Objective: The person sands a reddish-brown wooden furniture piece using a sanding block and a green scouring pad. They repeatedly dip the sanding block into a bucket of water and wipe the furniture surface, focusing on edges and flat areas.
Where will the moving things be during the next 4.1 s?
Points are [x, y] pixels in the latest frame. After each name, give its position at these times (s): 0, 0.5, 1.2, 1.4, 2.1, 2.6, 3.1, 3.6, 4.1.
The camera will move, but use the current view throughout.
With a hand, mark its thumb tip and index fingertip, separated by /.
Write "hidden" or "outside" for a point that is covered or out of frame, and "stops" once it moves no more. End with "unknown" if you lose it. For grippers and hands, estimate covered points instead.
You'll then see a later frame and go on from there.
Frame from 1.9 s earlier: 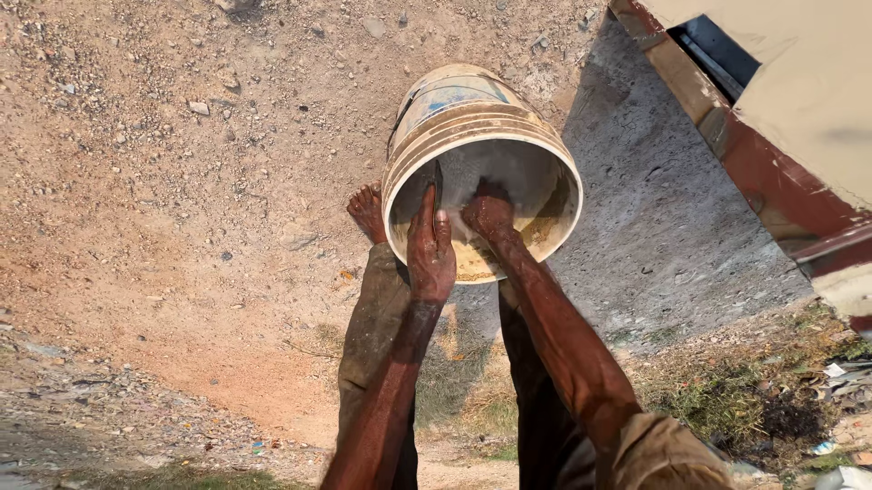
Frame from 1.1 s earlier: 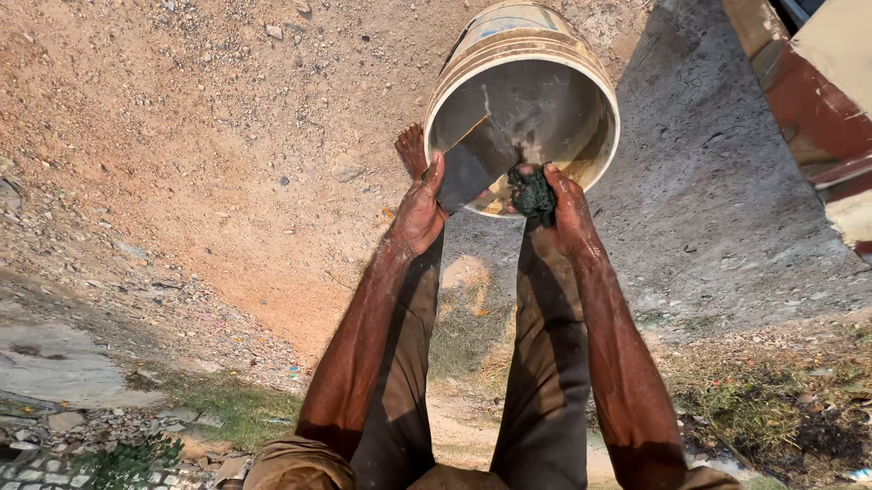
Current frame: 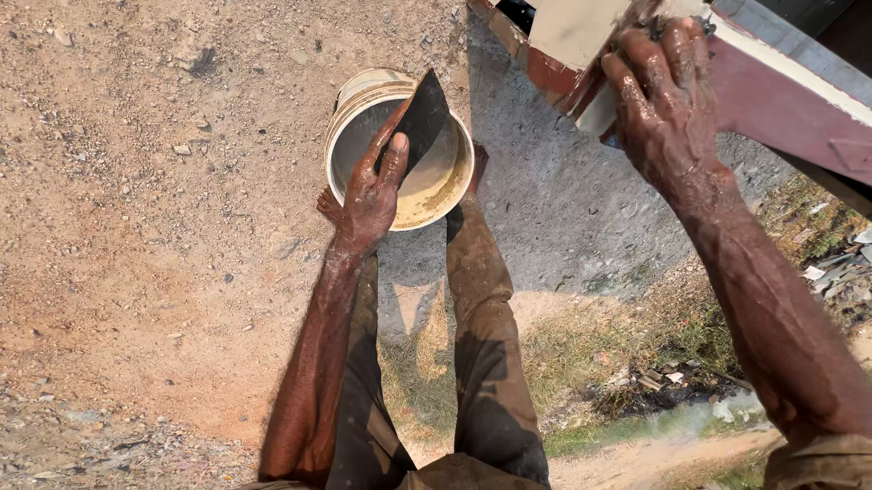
black sandpaper sanding block: [424, 116] [556, 80] [689, 58] [604, 112] [603, 135] [685, 48] [579, 149] [665, 52] [590, 138]
dark green scouring pad: [661, 30] [609, 216] [649, 230] [643, 175] [666, 159] [730, 103] [740, 82] stops
left hand: [403, 152]/[407, 120] [548, 134]/[540, 73] [655, 157]/[660, 90] [631, 164]/[643, 100] [610, 153]/[629, 98] [610, 137]/[627, 79] [600, 183]/[609, 116] [638, 135]/[639, 74] [614, 170]/[617, 102]
right hand: [615, 104]/[610, 73] [673, 175]/[625, 158] [670, 191]/[656, 150] [683, 130]/[655, 145] [720, 104]/[675, 142] [790, 79]/[733, 89] [807, 74]/[769, 59] [788, 83]/[751, 61] [799, 79]/[750, 58]

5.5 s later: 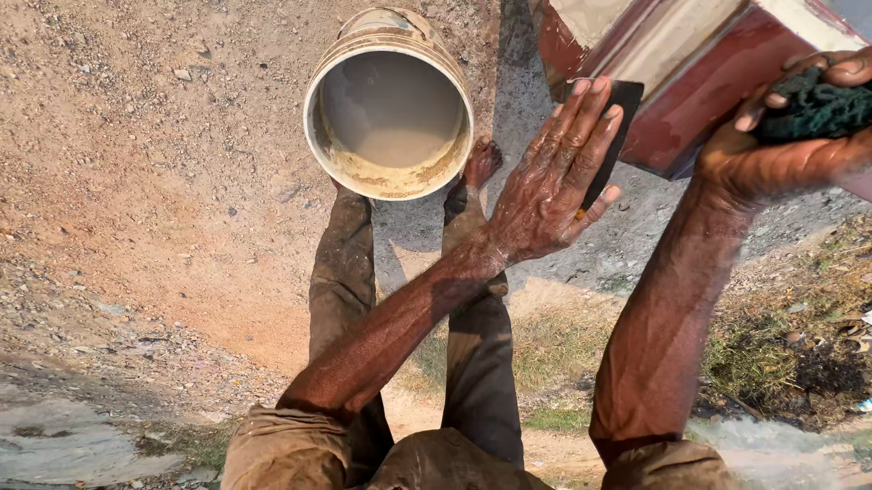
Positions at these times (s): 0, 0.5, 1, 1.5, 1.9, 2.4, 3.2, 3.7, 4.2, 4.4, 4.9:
black sandpaper sanding block: [606, 133] [734, 64] [605, 144] [741, 37] [777, 31] [640, 97] [639, 110] [707, 49] [619, 114] [657, 80] [661, 89]
dark green scouring pad: [815, 108] [810, 110] [818, 116] [822, 118] [814, 136] [810, 107] [809, 112] [802, 108] [809, 107] [812, 99] [803, 121]
left hand: [656, 166]/[645, 90] [711, 125]/[706, 32] [661, 164]/[653, 79] [697, 131]/[703, 39] [697, 145]/[691, 50] [642, 169]/[646, 83] [637, 156]/[647, 88] [656, 145]/[667, 72] [631, 157]/[641, 82] [646, 141]/[658, 75] [639, 140]/[652, 75]
right hand: outside/[831, 94] [863, 151]/[824, 94] outside/[827, 97] outside/[829, 105] outside/[816, 105] outside/[837, 93] [853, 170]/[818, 93] [865, 155]/[817, 98] [865, 155]/[824, 84] [860, 159]/[826, 81] [864, 154]/[818, 81]

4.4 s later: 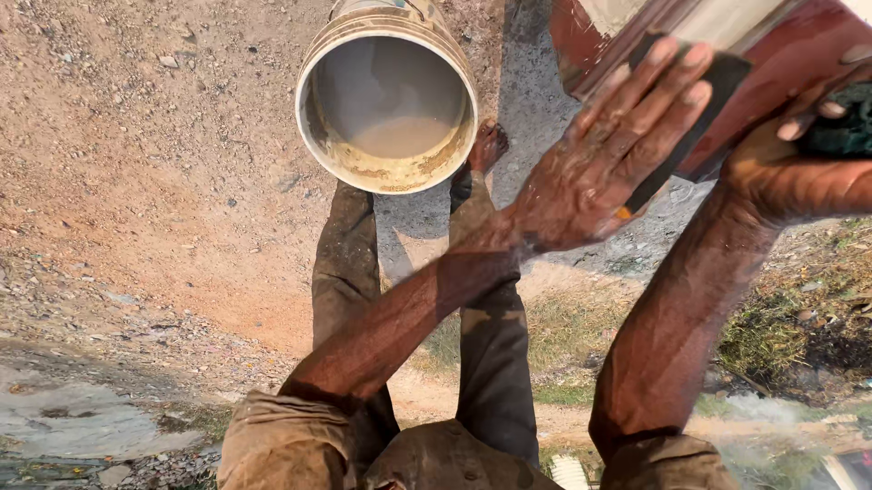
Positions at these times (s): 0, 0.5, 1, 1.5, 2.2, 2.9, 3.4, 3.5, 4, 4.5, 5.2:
black sandpaper sanding block: [684, 116] [688, 126] [745, 77] [639, 150] [588, 170] [428, 167] [549, 144] [552, 127] [552, 149] [554, 173] [578, 208]
dark green scouring pad: [839, 124] [829, 147] [834, 120] [829, 134] [820, 79] [495, 201] [622, 304] [635, 319] [648, 308] [655, 280] [678, 276]
left hand: [667, 171]/[688, 118] [661, 171]/[682, 119] [692, 158]/[715, 105] [651, 192]/[658, 126] [592, 215]/[595, 162] [438, 197]/[424, 143] [545, 158]/[534, 126] [562, 141]/[539, 126] [570, 167]/[538, 128] [560, 182]/[518, 134] [579, 205]/[539, 145]
right hand: outside/[855, 106] outside/[847, 106] outside/[838, 124] outside/[849, 108] [739, 115]/[804, 45] [510, 215]/[502, 194] [632, 275]/[617, 279] [641, 290]/[626, 296] [690, 293]/[673, 291] [695, 273]/[674, 274] [716, 255]/[688, 258]

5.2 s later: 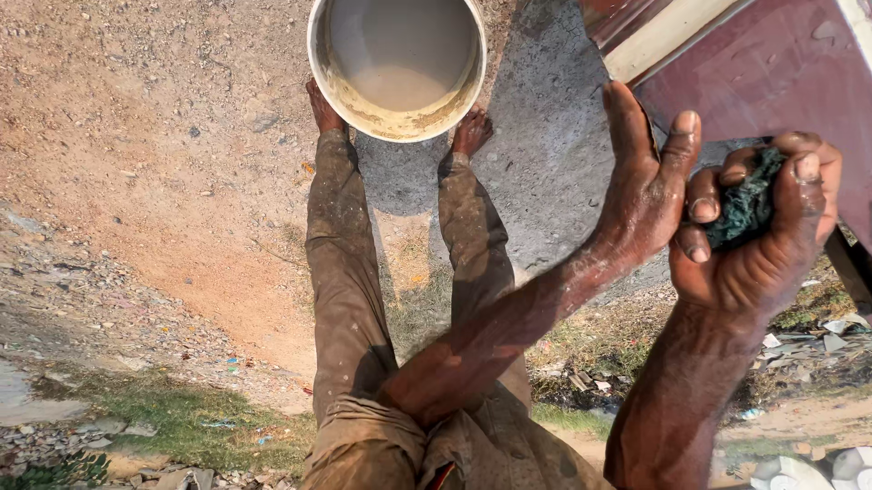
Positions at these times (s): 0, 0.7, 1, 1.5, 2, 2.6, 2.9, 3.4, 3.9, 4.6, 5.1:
black sandpaper sanding block: [650, 132] [419, 96] [408, 63] [435, 94] [445, 100] [479, 28] [607, 18] [787, 88] [728, 106] [718, 97] [866, 21]
dark green scouring pad: [745, 201] [468, 113] [440, 62] [710, 87] [794, 6] outside [621, 147] [764, 185] [744, 190] [737, 178] [768, 127]
left hand: [674, 111]/[609, 73] [419, 103]/[415, 83] [419, 80]/[408, 85] [424, 104]/[422, 87] [437, 111]/[438, 90] [475, 68]/outside [604, 73]/outside [741, 156]/[810, 57] [738, 159]/[783, 77] [708, 142]/[756, 64] [706, 134]/[753, 68]
right hand: [792, 178]/[760, 183] [457, 121]/[464, 109] [419, 72]/[428, 64] [659, 86]/[693, 49] [739, 52]/[724, 31] [793, 44]/[779, 21] [659, 151]/[653, 124] [784, 171]/[762, 170] [795, 142]/[764, 140] [807, 122]/[755, 152] [818, 115]/[761, 143]

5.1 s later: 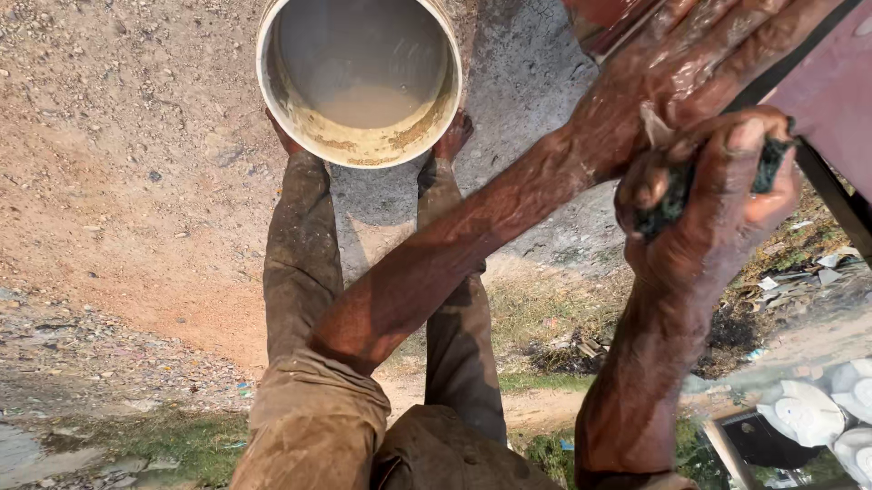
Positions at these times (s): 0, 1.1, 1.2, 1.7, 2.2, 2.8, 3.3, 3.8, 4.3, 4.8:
black sandpaper sanding block: [777, 71] [643, 134] [645, 122] [749, 86] [709, 93] [720, 80] [584, 112] [597, 108] [604, 96] [447, 201]
dark green scouring pad: [695, 184] [788, 138] [789, 123] [803, 137] [807, 123] [783, 129] [781, 131] [773, 144] [776, 119] [652, 167]
left hand: [645, 177]/[673, 126] [613, 165]/[677, 126] [607, 167]/[666, 127] [685, 159]/[712, 91] [632, 176]/[664, 122] [666, 165]/[669, 99] [547, 149]/[582, 117] [577, 123]/[642, 94] [547, 142]/[618, 117] [424, 232]/[441, 178]
right hand: [737, 177]/[693, 196] [847, 117]/[787, 112] [847, 122]/[787, 114] [843, 140]/[790, 121] [862, 149]/[804, 109] [846, 155]/[793, 116] [829, 148]/[773, 122] [822, 155]/[765, 121] [852, 157]/[797, 99] [699, 106]/[689, 60]

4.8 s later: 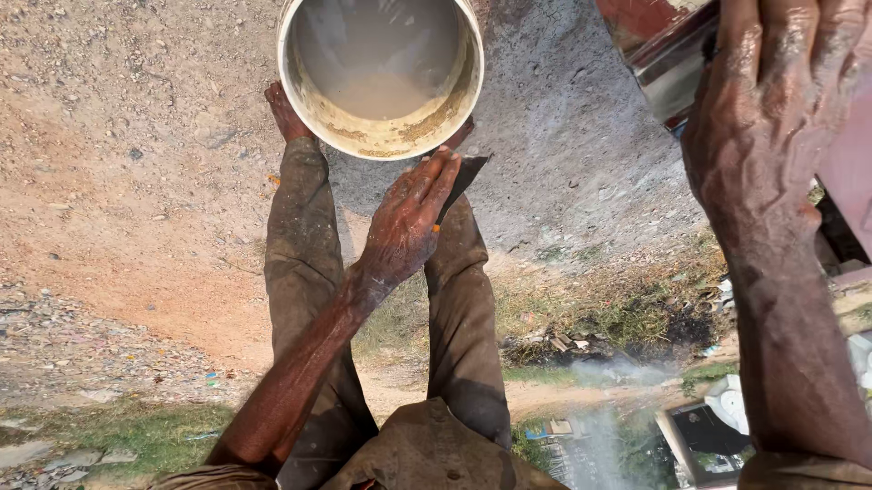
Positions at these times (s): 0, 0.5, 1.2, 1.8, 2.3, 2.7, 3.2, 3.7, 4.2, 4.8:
black sandpaper sanding block: [459, 181] [409, 188] [535, 94] [774, 62] [753, 40] [737, 43] [721, 46] [656, 124] [802, 34] [467, 189]
dark green scouring pad: [673, 151] [560, 193] [616, 219] [681, 230] [701, 168] [714, 189] [729, 211] [787, 192] [771, 202] hidden
left hand: [432, 214]/[456, 157] [388, 218]/[395, 170] [517, 162]/[515, 103] [698, 186]/[725, 67] [719, 104]/[764, 10] [617, 135]/[631, 72] [650, 125]/[667, 51] [680, 157]/[714, 85] [721, 140]/[750, 48] [473, 217]/[469, 162]
right hand: [729, 89]/[729, 40] [563, 194]/[565, 165] [657, 187]/[636, 161] [686, 189]/[683, 179] [736, 121]/[686, 150] [695, 102]/[662, 129] [785, 168]/[736, 180] [847, 216]/[868, 174] [834, 190]/[836, 149] [700, 76]/[697, 37]

